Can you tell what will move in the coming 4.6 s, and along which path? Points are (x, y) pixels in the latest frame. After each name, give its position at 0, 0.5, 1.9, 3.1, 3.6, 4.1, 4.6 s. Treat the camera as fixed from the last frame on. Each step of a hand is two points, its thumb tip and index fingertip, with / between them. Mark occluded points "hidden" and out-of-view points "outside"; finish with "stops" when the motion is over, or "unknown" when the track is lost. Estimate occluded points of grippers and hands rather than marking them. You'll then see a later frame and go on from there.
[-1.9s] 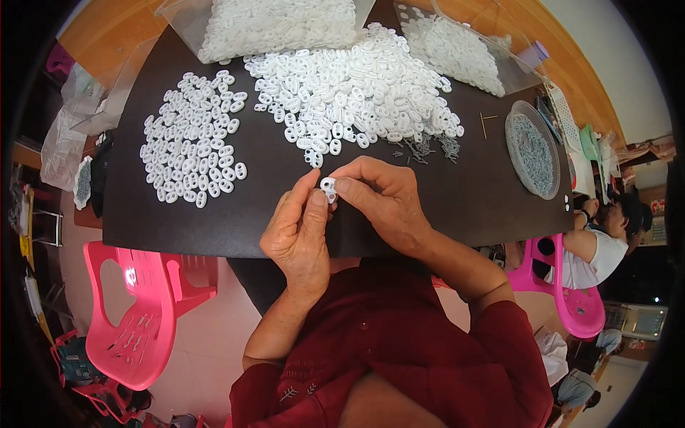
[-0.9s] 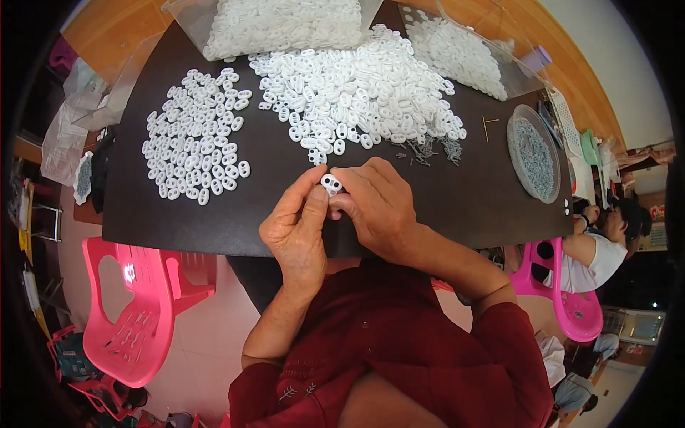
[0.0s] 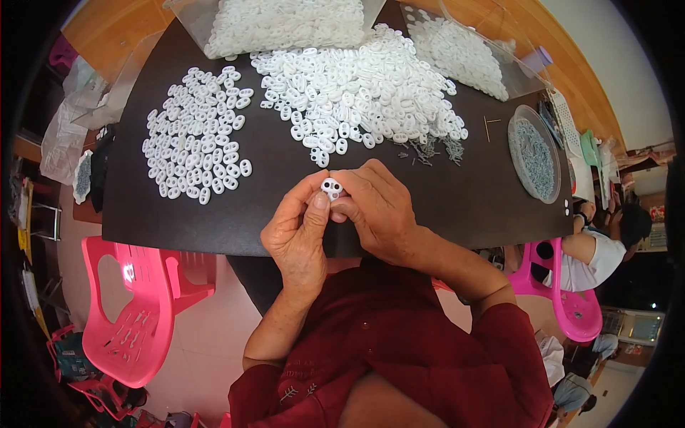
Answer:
white oval two-hole cord lock: (332, 188) (335, 190) (345, 195) hidden hidden hidden hidden
left hand: (323, 194)/(323, 174) (327, 198)/(325, 176) (336, 204)/(331, 185) (333, 198)/(327, 177) (306, 181)/(303, 169) (304, 162)/(305, 149) (309, 162)/(311, 155)
right hand: (341, 198)/(337, 175) (343, 197)/(340, 174) (346, 201)/(352, 179) (500, 69)/(502, 60) (448, 95)/(443, 85) (382, 146)/(376, 140) (360, 161)/(354, 153)

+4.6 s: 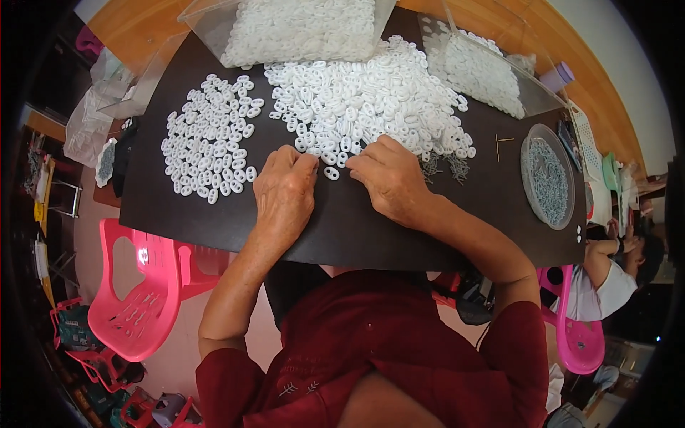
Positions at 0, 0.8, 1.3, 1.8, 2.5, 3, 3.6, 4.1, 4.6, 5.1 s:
small white plastic cord lock insert: hidden (335, 192) (366, 203) (369, 208) (359, 204) (357, 203) (354, 204) (353, 203) (352, 204) (352, 195)
left hand: (311, 172)/(312, 166) (332, 190)/(334, 185) (361, 201)/(362, 194) (369, 208)/(370, 205) (360, 206)/(360, 202) (357, 205)/(359, 201) (353, 207)/(355, 200) (352, 204)/(351, 199) (351, 204)/(350, 200) (351, 195)/(354, 190)
right hand: (360, 174)/(354, 166) (361, 200)/(356, 189) (377, 210)/(376, 206) (392, 200)/(390, 194) (374, 151)/(378, 151) (387, 154)/(387, 148) (381, 179)/(372, 170) (428, 182)/(426, 173) (416, 184)/(417, 178) (383, 196)/(381, 195)

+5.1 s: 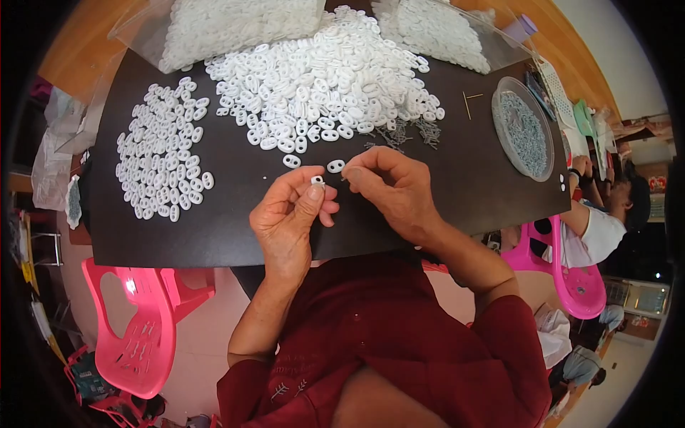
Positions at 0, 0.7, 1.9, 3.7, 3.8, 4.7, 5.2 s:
small white plastic cord lock insert: (318, 182) (315, 184) (313, 185) (313, 189) (313, 189) (298, 187) (302, 182)
small metal spring: (344, 180) hidden (323, 185) hidden hidden (305, 182) (309, 176)
left hand: (317, 182)/(320, 176) (315, 183)/(320, 181) (313, 184)/(318, 183) (314, 192)/(319, 186) (314, 192)/(318, 187) (290, 188)/(297, 184) (295, 182)/(301, 177)

